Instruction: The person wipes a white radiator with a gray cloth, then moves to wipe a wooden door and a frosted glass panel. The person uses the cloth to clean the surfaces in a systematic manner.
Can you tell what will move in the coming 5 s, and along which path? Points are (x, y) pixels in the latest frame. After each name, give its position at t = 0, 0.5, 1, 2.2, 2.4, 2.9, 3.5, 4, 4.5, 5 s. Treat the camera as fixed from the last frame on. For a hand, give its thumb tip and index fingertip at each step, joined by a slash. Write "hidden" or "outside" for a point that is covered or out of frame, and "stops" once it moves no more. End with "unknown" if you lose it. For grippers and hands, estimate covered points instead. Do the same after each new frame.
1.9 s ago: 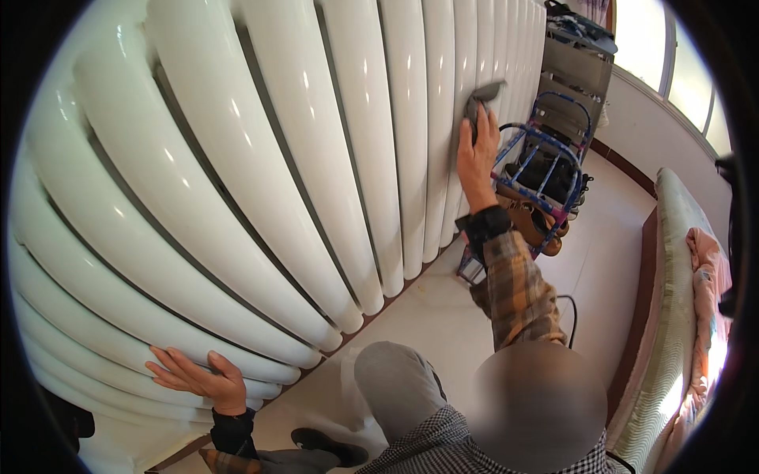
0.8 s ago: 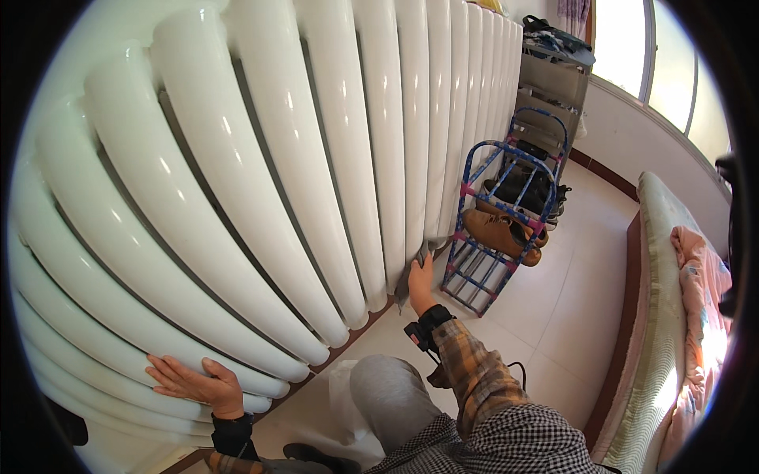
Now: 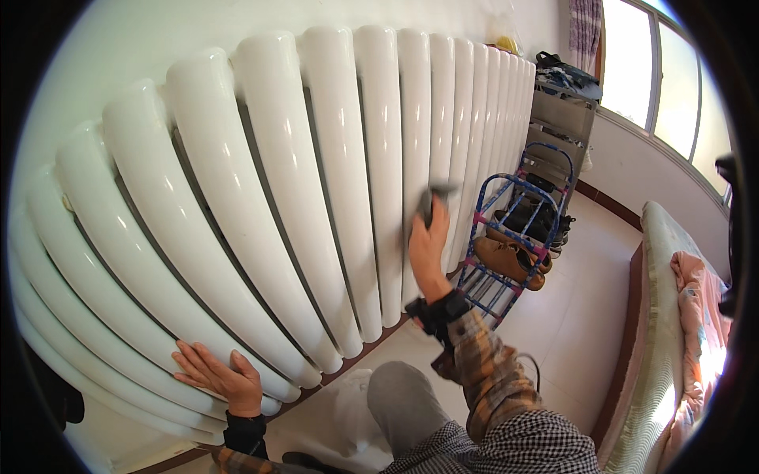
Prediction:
gray cloth: (433, 201) (409, 262) (370, 105) (278, 19) (98, 115) (277, 36) (261, 124) (211, 247) (198, 338) (148, 314)
left hand: (230, 352)/(194, 340) (234, 352)/(199, 339) (237, 351)/(201, 338) (251, 349)/(219, 333) (248, 348)/(217, 332) (249, 355)/(225, 336) (251, 357)/(230, 338) (253, 359)/(231, 339) (224, 363)/(194, 351) (219, 370)/(200, 355)
right hand: (418, 217)/(431, 194) (395, 283)/(403, 255) (348, 155)/(357, 115) (278, 19)/(276, 17) (76, 142)/(80, 141) (295, 60)/(272, 32) (292, 169)/(265, 140) (248, 259)/(206, 258) (221, 345)/(182, 346) (177, 333)/(141, 317)

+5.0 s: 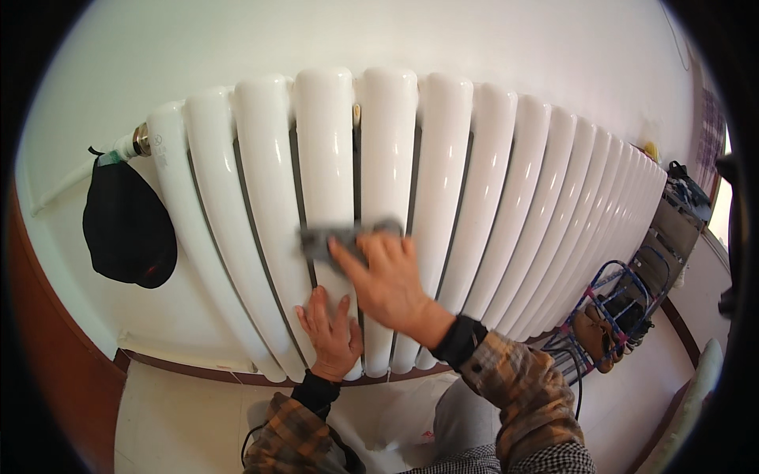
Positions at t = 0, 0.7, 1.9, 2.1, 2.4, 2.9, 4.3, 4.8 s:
gray cloth: (344, 243) (400, 312) (460, 335) (500, 272) (504, 259) (544, 216) (594, 194) (560, 301)
left hand: (349, 320)/(344, 300) (348, 321)/(343, 301) (350, 319)/(344, 299) (348, 318)/(343, 298) (345, 317)/(340, 296) (345, 316)/(338, 296) (343, 315)/(330, 293) (340, 314)/(330, 293)
right hand: (361, 271)/(338, 241) (413, 323)/(392, 310) (469, 341)/(461, 328) (506, 291)/(505, 269) (496, 284)/(501, 260) (527, 254)/(540, 230) (576, 219)/(591, 203) (556, 302)/(565, 293)

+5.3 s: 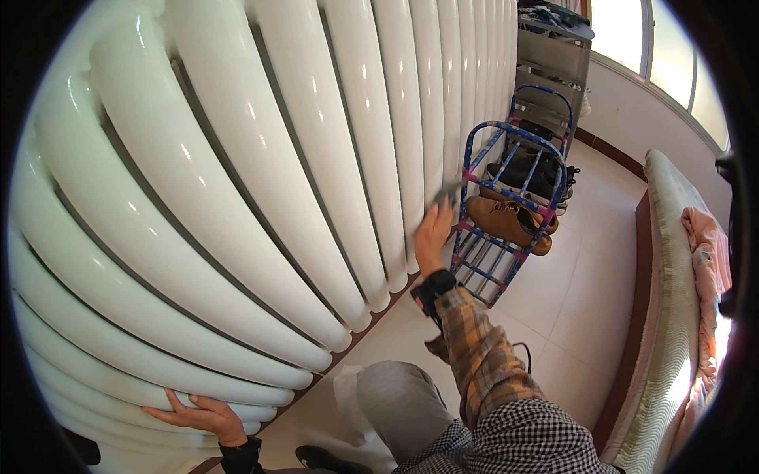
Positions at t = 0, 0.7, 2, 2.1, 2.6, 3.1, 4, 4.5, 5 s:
gray cloth: (447, 197) (433, 261) (421, 273) (417, 283) (409, 280) (393, 257) (380, 322) (328, 288) (429, 292)
right hand: (430, 205)/(442, 194) (434, 249)/(438, 242) (421, 259)/(430, 249) (417, 266)/(425, 255) (403, 276)/(413, 263) (379, 280)/(387, 260) (374, 326)/(374, 309) (332, 308)/(324, 294) (440, 273)/(435, 269)

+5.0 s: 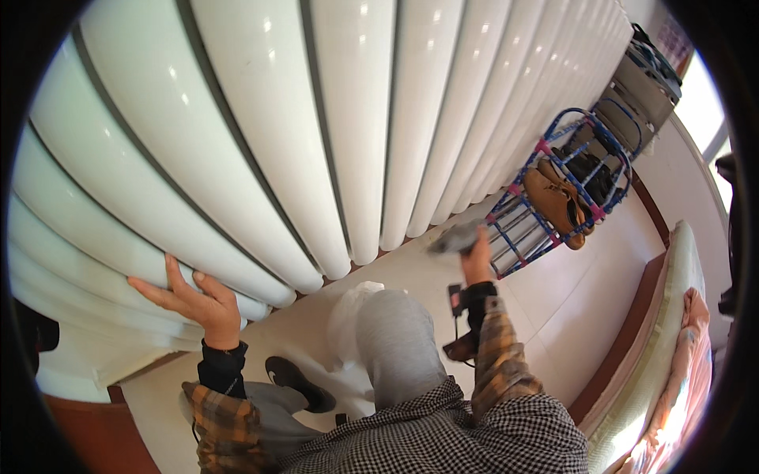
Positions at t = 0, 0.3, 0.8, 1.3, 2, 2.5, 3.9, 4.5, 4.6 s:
gray cloth: (458, 238) (462, 214) (417, 249) (403, 248) (413, 187) (390, 206) (376, 273) (350, 257) (328, 224)
white plastic bag with red print: (346, 318) (346, 318) (346, 318) (346, 318) (346, 318) (371, 319) (494, 278) stops
left hand: (193, 271)/(164, 250) (191, 276)/(166, 252) (194, 274)/(170, 248) (196, 271)/(175, 246) (194, 287)/(174, 266) (361, 337)/(331, 303) (224, 286)/(178, 274) (230, 274)/(180, 256) (224, 272)/(178, 254)
right hand: (476, 224)/(471, 219) (480, 193)/(482, 193) (431, 225)/(429, 219) (413, 236)/(404, 233) (402, 200)/(419, 174) (380, 213)/(395, 179) (368, 266)/(375, 245) (350, 274)/(347, 252) (331, 254)/(325, 227)

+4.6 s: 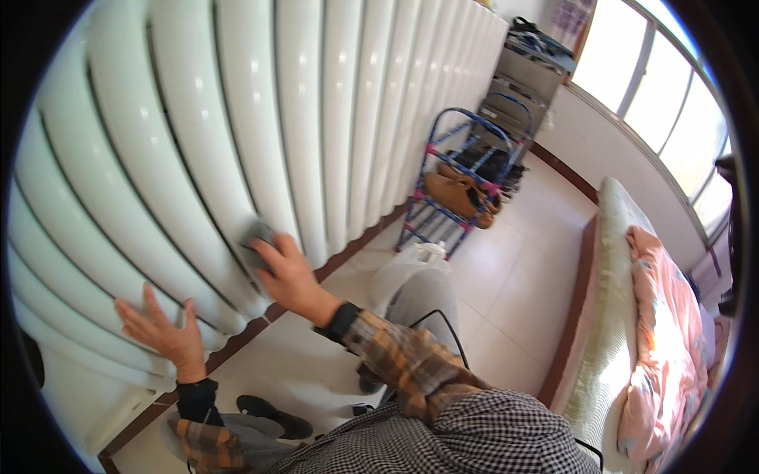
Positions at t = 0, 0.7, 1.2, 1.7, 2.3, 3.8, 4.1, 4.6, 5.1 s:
gray cloth: (257, 245) (189, 162) (186, 219) (166, 249) (144, 180) (82, 246) hidden hidden hidden
left hand: (182, 301)/(144, 282) (182, 297)/(146, 280) (180, 295)/(145, 280) (167, 302)/(133, 295) (173, 315)/(124, 308) (160, 365)/(125, 350) (158, 370)/(124, 355) (162, 369)/(129, 354) (167, 361)/(138, 349)
right hand: (264, 271)/(254, 246) (222, 195)/(200, 178) (215, 236)/(197, 223) (168, 262)/(149, 251) (164, 208)/(135, 188) (100, 254)/(82, 265) unknown

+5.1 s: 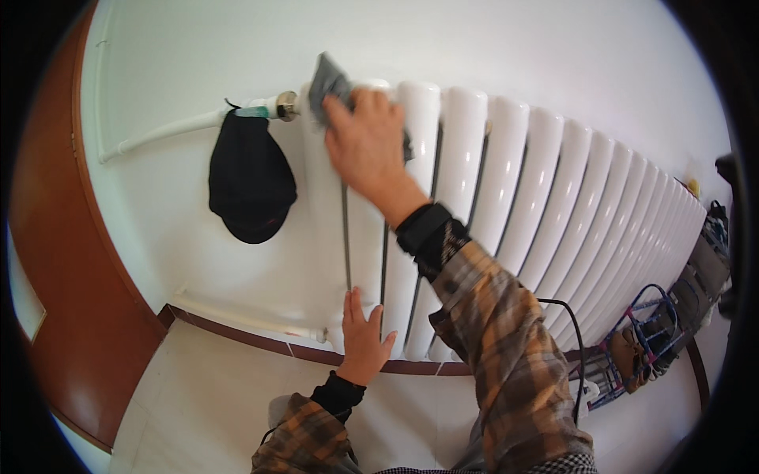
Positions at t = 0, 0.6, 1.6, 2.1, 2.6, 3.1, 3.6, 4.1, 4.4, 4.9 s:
gray cloth: (340, 101) (458, 156) (469, 257) (414, 281) (391, 299) (379, 251) (335, 212) (417, 254) (421, 331) (468, 314)
left hand: (392, 334)/(381, 309) (387, 335)/(377, 309) (398, 334)/(385, 309) (396, 337)/(385, 314) (393, 338)/(383, 317) (375, 325)/(363, 310) (343, 316)/(337, 301) (343, 316)/(339, 306) (354, 316)/(351, 307) (357, 318)/(348, 301)
right hand: (340, 137)/(332, 110) (468, 199)/(464, 173) (475, 278)/(472, 257) (432, 291)/(418, 279) (403, 305)/(389, 288) (384, 270)/(377, 248) (345, 242)/(331, 222) (432, 286)/(419, 274) (435, 336)/(424, 325) (465, 330)/(469, 311)

